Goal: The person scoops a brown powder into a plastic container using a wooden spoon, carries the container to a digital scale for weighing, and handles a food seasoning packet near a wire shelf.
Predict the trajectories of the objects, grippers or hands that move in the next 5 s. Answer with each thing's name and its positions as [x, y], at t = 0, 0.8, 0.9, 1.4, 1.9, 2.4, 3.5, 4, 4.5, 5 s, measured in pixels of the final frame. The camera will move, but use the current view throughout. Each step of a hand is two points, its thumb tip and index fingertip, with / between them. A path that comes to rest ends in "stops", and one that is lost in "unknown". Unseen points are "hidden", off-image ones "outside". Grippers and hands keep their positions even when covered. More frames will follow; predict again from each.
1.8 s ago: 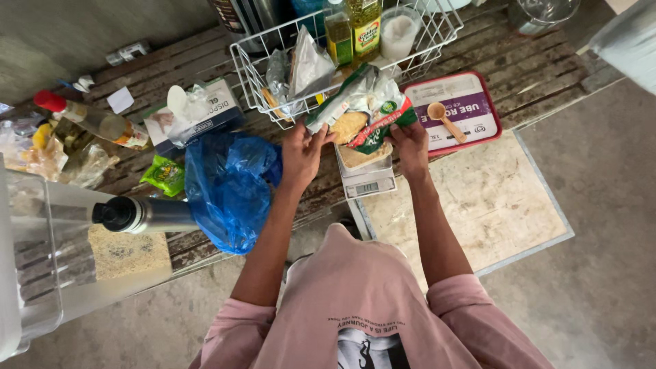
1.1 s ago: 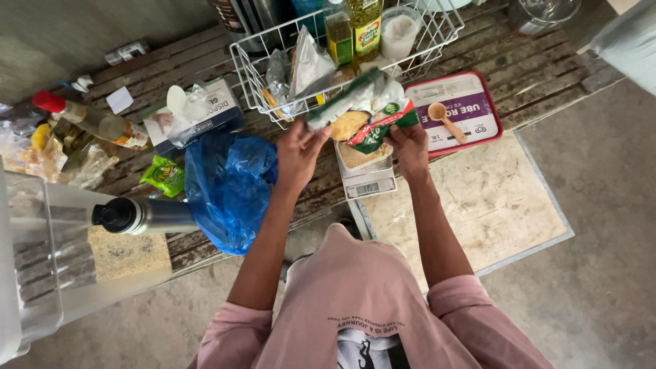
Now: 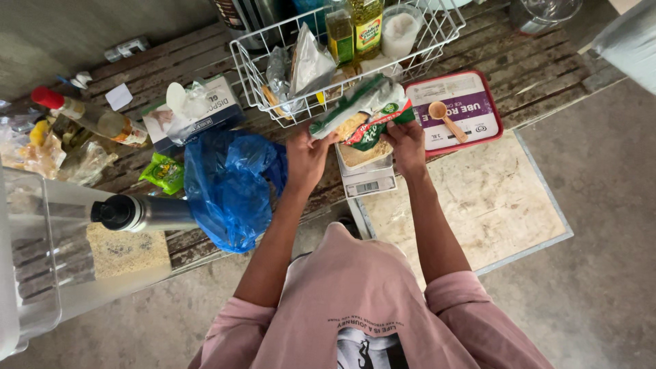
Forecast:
left hand: [333, 133]/[333, 124] [320, 128]/[325, 123] [323, 130]/[327, 125] [325, 131]/[327, 123] [327, 124]/[331, 120] [323, 121]/[327, 115] [338, 136]/[330, 119] [327, 124]/[332, 115] [329, 122]/[336, 118] [333, 125]/[339, 121]
right hand: [390, 124]/[389, 117] [391, 124]/[391, 115] [389, 124]/[389, 116] [389, 124]/[388, 119] [392, 126]/[392, 119] [390, 124]/[391, 117] [390, 127]/[390, 119] [389, 127]/[389, 120] [398, 116]/[402, 104] [387, 115]/[390, 119]

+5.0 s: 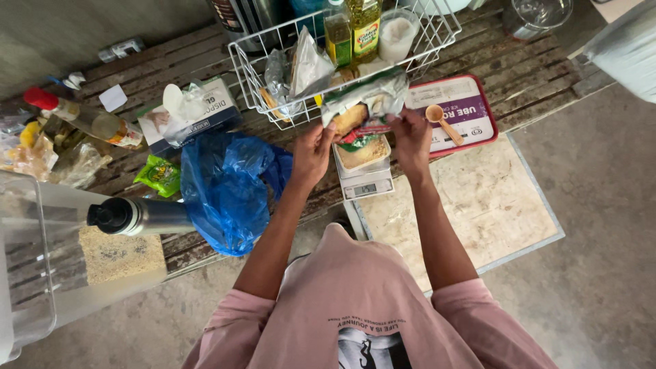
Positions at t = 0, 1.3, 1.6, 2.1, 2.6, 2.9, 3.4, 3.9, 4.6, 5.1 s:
green and white Knorr seasoning packet: [364, 107] [371, 113] [369, 111] [361, 112] [353, 109] [339, 108] [347, 109] [274, 119] [271, 146] [283, 147]
left hand: [334, 126]/[340, 122] [334, 115]/[336, 116] [337, 128]/[331, 111] [335, 142]/[336, 138] [329, 138]/[332, 142] [321, 135]/[322, 142] [322, 138]/[323, 133] [283, 148]/[286, 145] [294, 165]/[302, 159] [281, 183]/[279, 192]
right hand: [388, 117]/[391, 121] [401, 118]/[398, 114] [399, 118]/[398, 116] [395, 118]/[393, 117] [403, 126]/[404, 114] [397, 126]/[394, 114] [398, 129]/[397, 120] [369, 116]/[356, 104] [304, 166]/[303, 159] [298, 170]/[299, 169]

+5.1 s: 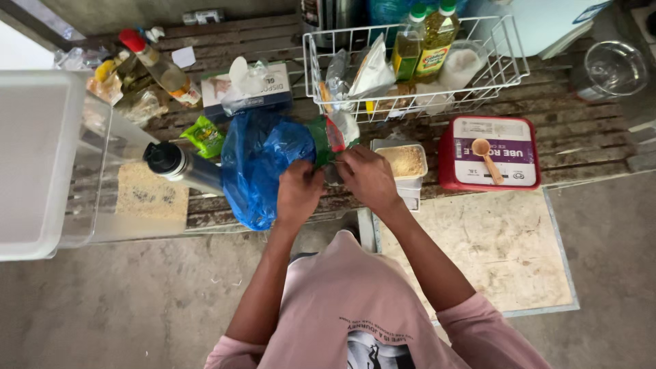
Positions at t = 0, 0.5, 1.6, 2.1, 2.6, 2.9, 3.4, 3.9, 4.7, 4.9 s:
green and white Knorr seasoning packet: [332, 138] [310, 151] [343, 145] [338, 146] [342, 136] [380, 127] [418, 131] [425, 126] [431, 126] [431, 131]
left hand: [320, 171]/[316, 180] [272, 153]/[319, 171] [283, 170]/[289, 170] [275, 168]/[278, 168] [270, 147]/[270, 148] [321, 116]/[318, 116] [394, 106]/[389, 99] [421, 111]/[410, 87] [414, 121]/[405, 112] [411, 133]/[405, 114]
right hand: [340, 163]/[343, 162] [340, 164]/[338, 159] [380, 156]/[376, 149] [382, 164]/[373, 159] [396, 164]/[389, 148] [428, 146]/[427, 142] [425, 158]/[423, 152] stops

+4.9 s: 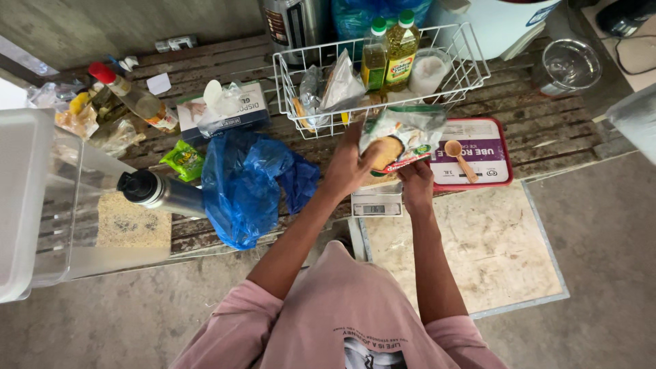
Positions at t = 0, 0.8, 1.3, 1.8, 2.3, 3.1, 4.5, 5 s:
green and white Knorr seasoning packet: [402, 138] [383, 136] [381, 134] [316, 131] [276, 128] [39, 12] [76, 84] [76, 84]
small plastic container of brown powder: [379, 180] [379, 180] [379, 180] [379, 180] [379, 180] [379, 180] [375, 166] [377, 168]
left hand: [380, 143]/[373, 126] [361, 161]/[355, 154] [359, 164]/[356, 156] [313, 168]/[316, 163] [279, 167]/[284, 166] [184, 236]/[196, 233] [360, 194]/[350, 154] [367, 190]/[357, 158]
right hand: [402, 163]/[401, 155] [398, 163]/[399, 159] [401, 161]/[401, 159] [402, 156]/[401, 148] [304, 159]/[309, 152] [39, 28]/[56, 15] [461, 173]/[470, 166] [464, 167]/[466, 167]

